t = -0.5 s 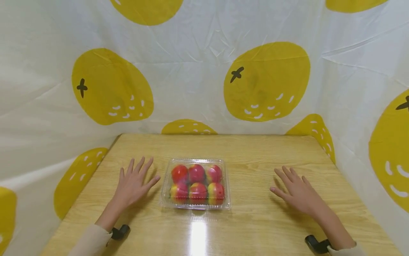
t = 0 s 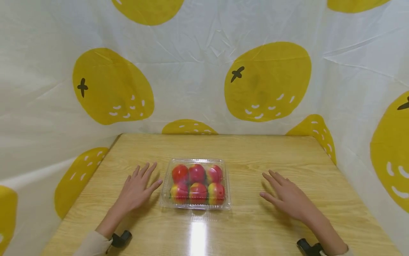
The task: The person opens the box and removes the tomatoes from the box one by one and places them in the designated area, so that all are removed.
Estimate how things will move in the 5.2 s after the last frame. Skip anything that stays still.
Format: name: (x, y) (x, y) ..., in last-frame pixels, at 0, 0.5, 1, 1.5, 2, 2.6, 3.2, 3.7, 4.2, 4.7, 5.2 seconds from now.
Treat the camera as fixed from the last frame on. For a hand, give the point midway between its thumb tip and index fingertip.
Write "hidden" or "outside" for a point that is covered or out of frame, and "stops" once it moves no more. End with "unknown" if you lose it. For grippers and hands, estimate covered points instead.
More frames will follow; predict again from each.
left hand: (161, 173) (159, 167) (165, 161) (168, 163) (171, 167) (170, 167) (170, 172) (168, 182) (169, 188) stops
right hand: (266, 185) (250, 186) (228, 185) (207, 192) (200, 192) stops

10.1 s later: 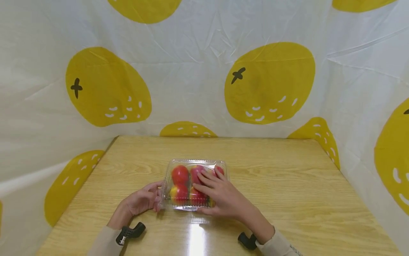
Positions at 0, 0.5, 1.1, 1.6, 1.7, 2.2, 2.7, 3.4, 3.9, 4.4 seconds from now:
left hand: (168, 191) (169, 189) (168, 181) (169, 173) (169, 172) (169, 175) stops
right hand: (199, 199) (202, 199) (202, 198) (203, 198) (203, 199) (202, 199) (202, 198) (208, 195) stops

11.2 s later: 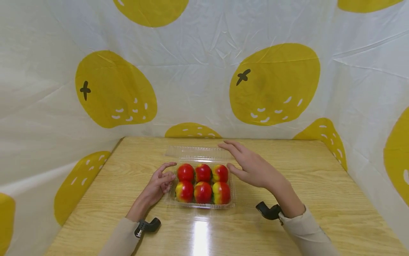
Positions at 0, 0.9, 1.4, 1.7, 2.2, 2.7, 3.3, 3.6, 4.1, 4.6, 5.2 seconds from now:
right hand: (227, 156) (229, 137) (231, 127) (233, 126) (234, 130) (234, 133) (235, 140) (235, 141) (235, 142) (236, 144) (236, 147)

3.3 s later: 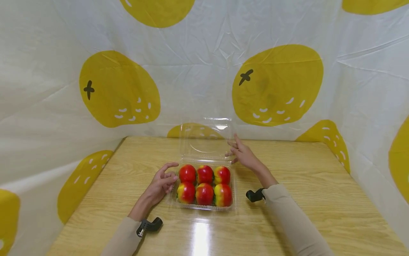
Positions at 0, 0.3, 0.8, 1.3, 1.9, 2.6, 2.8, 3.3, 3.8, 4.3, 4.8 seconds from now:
right hand: (237, 140) (237, 142) (237, 143) (238, 145) (238, 147) (237, 149) (236, 149) (236, 147) (229, 155) (224, 171) (222, 175)

